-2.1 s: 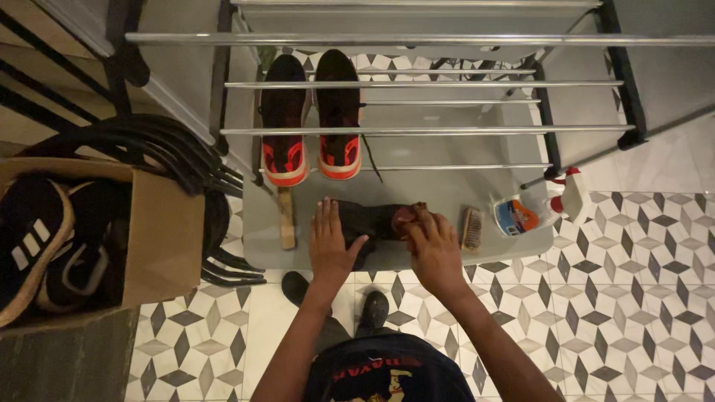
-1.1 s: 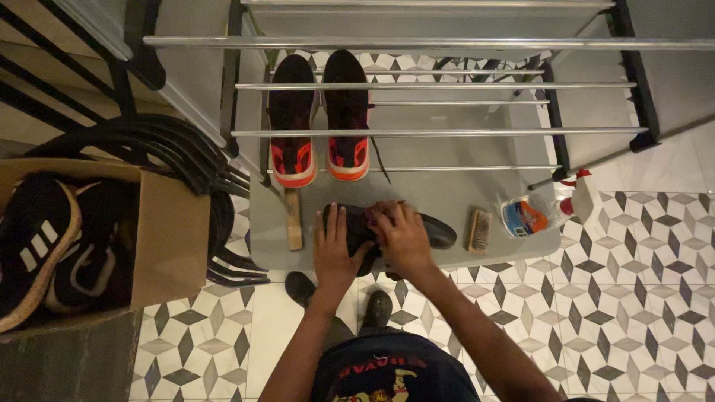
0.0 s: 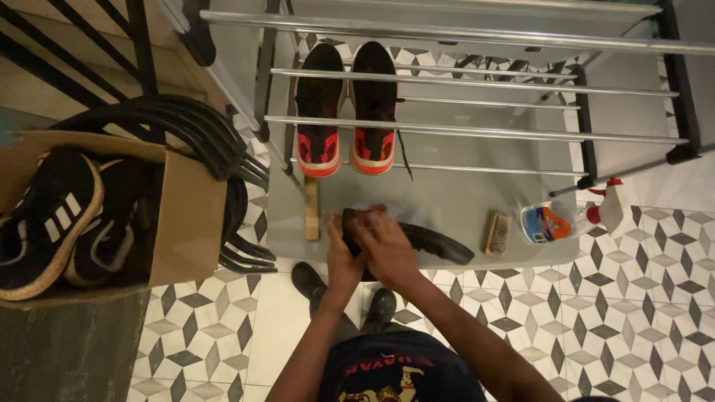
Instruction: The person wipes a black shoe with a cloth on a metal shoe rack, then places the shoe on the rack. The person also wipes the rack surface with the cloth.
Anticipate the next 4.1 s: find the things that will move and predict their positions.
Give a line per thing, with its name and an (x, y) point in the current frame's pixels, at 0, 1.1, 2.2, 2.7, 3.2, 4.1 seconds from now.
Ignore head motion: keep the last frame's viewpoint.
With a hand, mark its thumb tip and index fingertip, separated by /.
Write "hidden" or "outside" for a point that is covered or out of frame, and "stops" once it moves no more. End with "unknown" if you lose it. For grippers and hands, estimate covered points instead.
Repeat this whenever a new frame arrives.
black shoe: (402, 238) (393, 241) (398, 241) (411, 229) (405, 215) (402, 216)
dark red cloth: (366, 218) (408, 234) (466, 264) (464, 235) (452, 212) (438, 203)
left hand: (369, 243)/(328, 211) (374, 243)/(339, 213) (377, 242)/(341, 212) (397, 251)/(373, 210) (390, 245)/(375, 192) (382, 247)/(381, 196)
right hand: (361, 246)/(354, 221) (410, 261)/(402, 236) (459, 292)/(466, 254) (462, 241)/(468, 216) (453, 194)/(456, 180) (431, 220)/(434, 202)

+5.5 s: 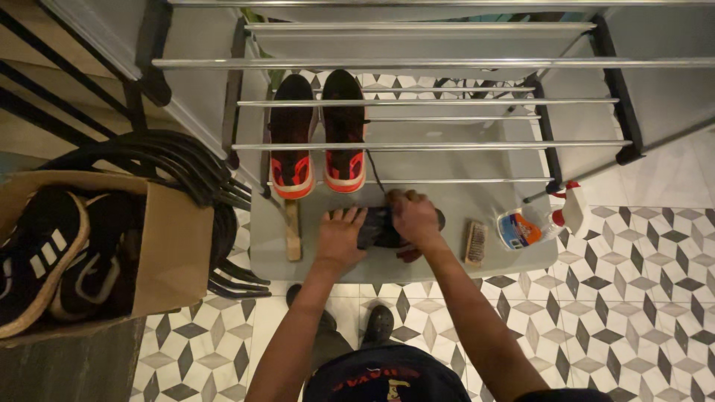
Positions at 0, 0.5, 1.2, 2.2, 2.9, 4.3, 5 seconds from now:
dark red cloth: (399, 212) (408, 218) (417, 222) (426, 231) (411, 226) (404, 230) (387, 241)
left hand: (362, 254)/(364, 209) (363, 252)/(362, 208) (363, 254)/(363, 211) (364, 252)/(361, 212) (364, 254)/(359, 210) (360, 214)/(347, 218) (355, 227)/(341, 239)
right hand: (397, 205)/(393, 196) (408, 215)/(410, 197) (418, 213)/(411, 200) (431, 245)/(423, 218) (410, 251)/(403, 225) (404, 255)/(397, 229) (379, 257)/(382, 233)

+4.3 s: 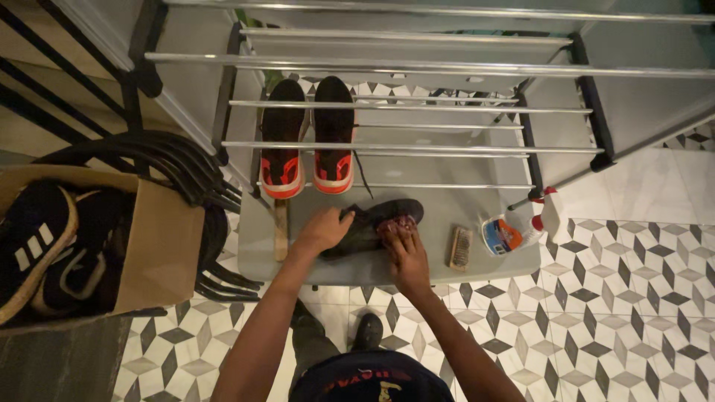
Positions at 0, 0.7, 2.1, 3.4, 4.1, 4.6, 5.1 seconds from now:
black shoe: (366, 229) (365, 235) (365, 221) (358, 219) (357, 218) (353, 220) (360, 221)
dark red cloth: (394, 230) (379, 241) (366, 261) (373, 246) (371, 259) (373, 210) (372, 240)
left hand: (353, 214)/(341, 219) (348, 227)/(334, 240) (335, 238)/(334, 237) (352, 255)/(348, 233) (343, 254)/(345, 230) (342, 253)/(346, 229) (339, 247)/(342, 240)
right hand: (394, 255)/(388, 228) (371, 257)/(374, 234) (367, 281)/(362, 258) (370, 249)/(378, 227) (370, 257)/(379, 236) (371, 221)/(384, 199) (370, 243)/(371, 228)

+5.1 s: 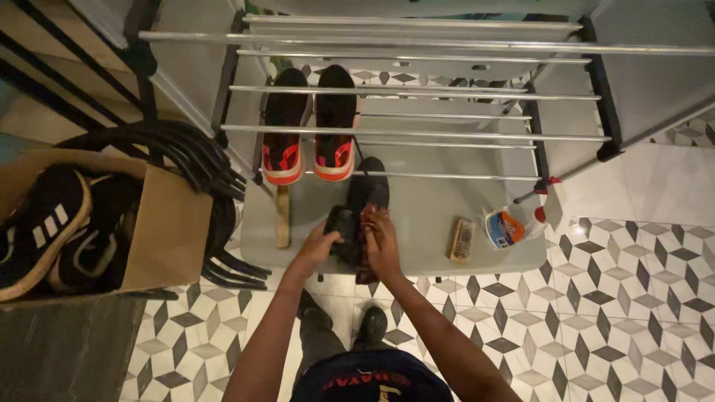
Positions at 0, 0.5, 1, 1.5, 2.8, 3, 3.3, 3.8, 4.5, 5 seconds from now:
dark red cloth: (370, 229) (368, 234) (373, 213) (358, 259) (354, 260) (376, 221) (385, 196) (370, 238) (377, 225) (362, 253)
left hand: (338, 235)/(342, 229) (332, 233)/(340, 228) (332, 236)/(337, 227) (335, 238)/(341, 226) (344, 238)/(351, 216) (344, 238)/(352, 216) (344, 238)/(351, 216) (344, 238)/(352, 216) (344, 238)/(352, 216) (352, 247)/(348, 217)
right hand: (367, 231)/(369, 216) (367, 238)/(370, 219) (372, 220)/(375, 196) (362, 252)/(363, 237) (356, 260)/(360, 245) (374, 225)/(386, 208) (379, 205)/(391, 189) (366, 242)/(371, 230) (369, 230)/(377, 218) (361, 251)/(374, 236)

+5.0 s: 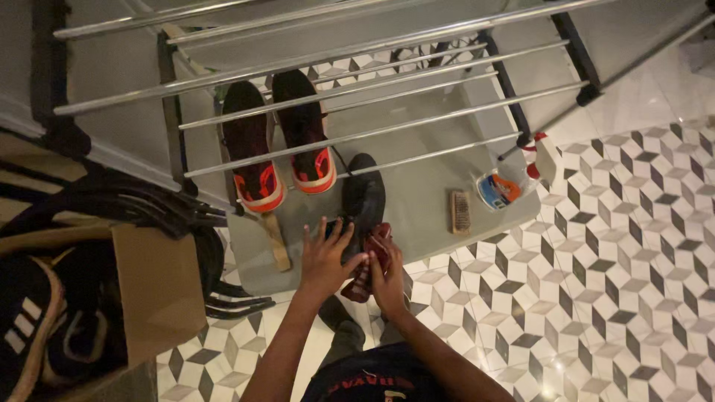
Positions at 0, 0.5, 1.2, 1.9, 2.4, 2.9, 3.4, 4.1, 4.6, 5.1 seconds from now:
black shoe: (360, 210) (359, 217) (358, 214) (351, 216) (357, 219) (364, 221) (369, 223) (365, 227) stops
dark red cloth: (373, 256) (371, 171) (345, 188) (357, 183) (364, 181) (384, 186) (397, 186) (388, 212) (384, 207) (370, 210)
left hand: (363, 254)/(350, 225) (367, 256)/(358, 223) (362, 254)/(363, 227) (360, 265)/(361, 244) (362, 266)/(362, 248) (343, 257)/(346, 226) (343, 257)/(347, 228) (368, 259)/(345, 225) (364, 254)/(352, 225) (365, 254)/(352, 226)
right hand: (373, 254)/(381, 236) (370, 187)/(371, 160) (353, 195)/(345, 189) (362, 193)/(357, 190) (376, 189)/(365, 178) (391, 200)/(382, 184) (396, 197)/(391, 185) (392, 230)/(380, 214) (388, 223)/(375, 208) (373, 222)/(363, 210)

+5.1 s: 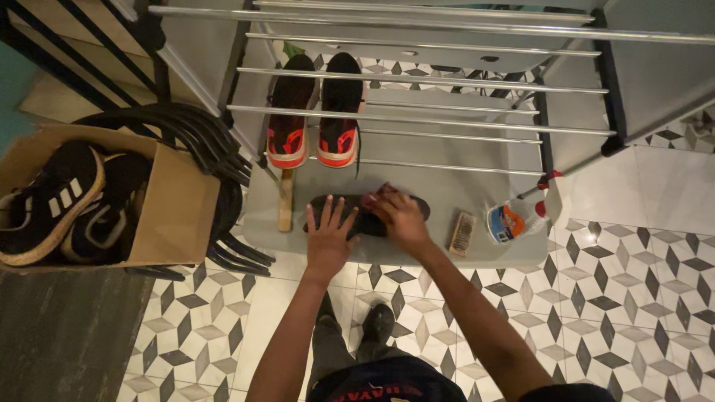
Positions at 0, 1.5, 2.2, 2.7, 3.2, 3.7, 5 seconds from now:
black shoe: (365, 217) (370, 219) (366, 226) (367, 221) (354, 227) stops
dark red cloth: (378, 201) (421, 214) (409, 206) (389, 225) (354, 257) (361, 271) (362, 273)
left hand: (359, 239)/(356, 208) (340, 226)/(307, 209) (347, 257)/(314, 228) (352, 240)/(329, 254) (333, 249)/(328, 267) (333, 252)/(313, 234) (338, 251)/(329, 223)
right hand: (376, 213)/(371, 198) (421, 217)/(424, 193) (400, 224)/(406, 202) (376, 239)/(384, 221) (361, 265)/(360, 242) (365, 269)/(363, 258) (366, 272)/(372, 255)

